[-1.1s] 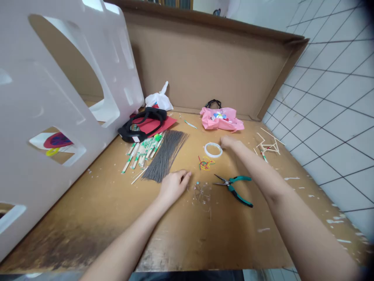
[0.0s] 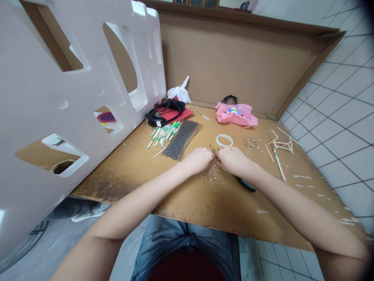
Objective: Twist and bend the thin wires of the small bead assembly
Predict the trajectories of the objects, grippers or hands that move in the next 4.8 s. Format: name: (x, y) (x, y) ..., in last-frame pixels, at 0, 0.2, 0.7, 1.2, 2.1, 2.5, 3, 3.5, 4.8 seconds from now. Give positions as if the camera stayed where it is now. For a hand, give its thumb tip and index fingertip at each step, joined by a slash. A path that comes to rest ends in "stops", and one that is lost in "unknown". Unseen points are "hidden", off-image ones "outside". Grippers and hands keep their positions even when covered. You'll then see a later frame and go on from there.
green-handled needle-nose pliers: (244, 183) (244, 183) (244, 183) (244, 183) (244, 183) (236, 170) stops
left hand: (212, 159)/(210, 162) (213, 163)/(213, 166) (218, 163)/(215, 164) (217, 166)/(213, 167) (217, 165)/(213, 166) (214, 162)/(211, 164) stops
right hand: (221, 158)/(220, 160) (218, 163)/(218, 165) (218, 166)/(219, 166) (216, 167)/(217, 169) (212, 170)/(213, 172) (238, 169)/(236, 164) (245, 178)/(243, 171) (245, 172)/(243, 163) (243, 170)/(240, 161)

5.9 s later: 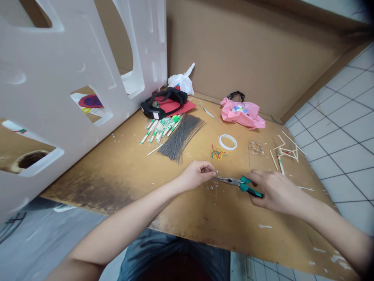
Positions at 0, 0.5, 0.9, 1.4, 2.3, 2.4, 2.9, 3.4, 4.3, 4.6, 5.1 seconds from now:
green-handled needle-nose pliers: (243, 183) (245, 182) (246, 180) (239, 178) (244, 177) (247, 173) (243, 178) (254, 175) stops
left hand: (218, 175)/(213, 177) (219, 173)/(212, 174) (216, 166)/(208, 170) (216, 167)/(206, 169) (210, 161)/(207, 166) (211, 160)/(207, 165) (215, 166)/(212, 170) (213, 167)/(211, 167) (213, 174)/(210, 180) (214, 176)/(210, 182) (216, 180)/(215, 173)

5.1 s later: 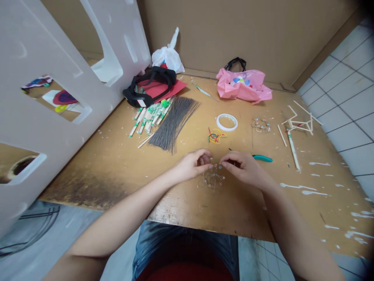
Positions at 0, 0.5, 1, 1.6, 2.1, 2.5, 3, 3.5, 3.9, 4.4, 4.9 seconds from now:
small wire and bead assembly: (213, 175) (214, 174) (213, 175) (213, 175) (211, 177) (208, 169) (212, 162) (215, 170) (214, 168) (214, 165) (212, 164)
left hand: (213, 167)/(211, 160) (213, 166)/(213, 167) (214, 167)/(215, 166) (213, 166)/(216, 166) (217, 171)/(219, 163) (211, 155)/(209, 154) (205, 146)/(204, 145) (210, 151)/(210, 152) (212, 152)/(210, 153) (209, 156)/(213, 154) (206, 158)/(213, 157)
right hand: (223, 163)/(221, 167) (222, 162)/(220, 166) (223, 163)/(219, 165) (221, 166)/(219, 170) (221, 165)/(220, 169) (221, 156)/(218, 149) (218, 156)/(216, 154) (216, 159)/(214, 157) (220, 159)/(215, 154) (223, 158)/(219, 154) (220, 160)/(217, 160)

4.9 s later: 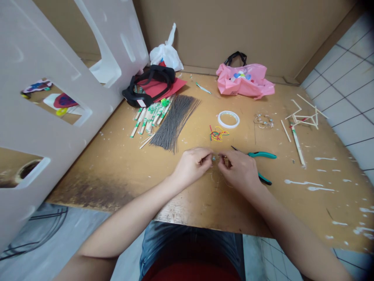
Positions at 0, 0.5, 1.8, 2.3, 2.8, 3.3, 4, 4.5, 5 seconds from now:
small wire and bead assembly: (214, 162) (215, 162) (206, 171) (205, 171) (206, 173) (207, 173) (203, 178) (202, 174) (203, 175)
green-handled needle-nose pliers: (255, 158) (255, 158) (255, 158) (255, 158) (255, 158) (247, 158) (252, 161) (261, 170) (259, 172)
left hand: (209, 157)/(215, 156) (208, 159)/(213, 162) (209, 149)/(210, 151) (208, 147)/(212, 151) (210, 148)/(213, 152) (207, 147)/(211, 154) stops
right hand: (223, 158)/(220, 158) (222, 159)/(217, 159) (213, 163)/(211, 164) (210, 163)/(209, 164) (212, 165)/(210, 166) (236, 163)/(235, 153) (261, 171)/(256, 157) (285, 187)/(256, 177) (276, 188)/(256, 180)

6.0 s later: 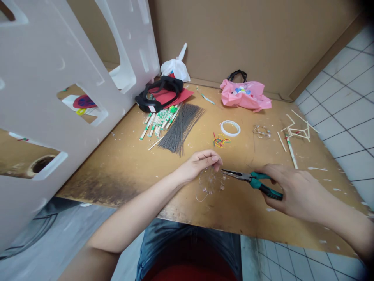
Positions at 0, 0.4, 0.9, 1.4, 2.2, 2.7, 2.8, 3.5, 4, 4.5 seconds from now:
small wire and bead assembly: (210, 182) (211, 183) (211, 183) (211, 183) (211, 182) (213, 170) (216, 169) (216, 170) stops
left hand: (219, 157)/(220, 164) (220, 159)/(221, 166) (221, 159)/(221, 166) (221, 159)/(221, 166) (219, 158)/(220, 164) (217, 152)/(217, 154) (217, 152)/(218, 156) (217, 151)/(216, 160) stops
right hand: (267, 189)/(257, 176) (269, 190)/(258, 176) (269, 190)/(258, 177) (268, 190)/(257, 177) (268, 200)/(251, 187) (267, 196)/(254, 185) (266, 195)/(254, 184) (262, 197)/(251, 187) (263, 198)/(254, 184) (257, 198)/(250, 181)

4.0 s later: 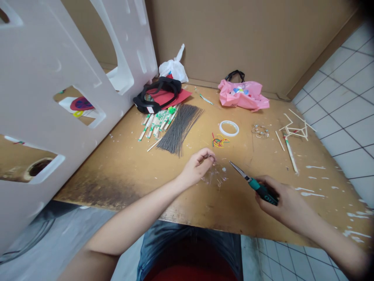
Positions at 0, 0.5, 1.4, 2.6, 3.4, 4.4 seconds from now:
green-handled needle-nose pliers: (253, 183) (249, 183) (239, 184) (238, 184) (243, 181) (243, 178)
left hand: (215, 158)/(215, 161) (214, 154)/(213, 161) (214, 150)/(205, 163) (214, 155)/(204, 166) (218, 163)/(217, 163) (219, 164)/(218, 163)
right hand: (262, 197)/(252, 184) (256, 197)/(249, 181) (247, 196)/(241, 181) (245, 196)/(241, 180) (248, 191)/(246, 178) (248, 187)/(250, 174)

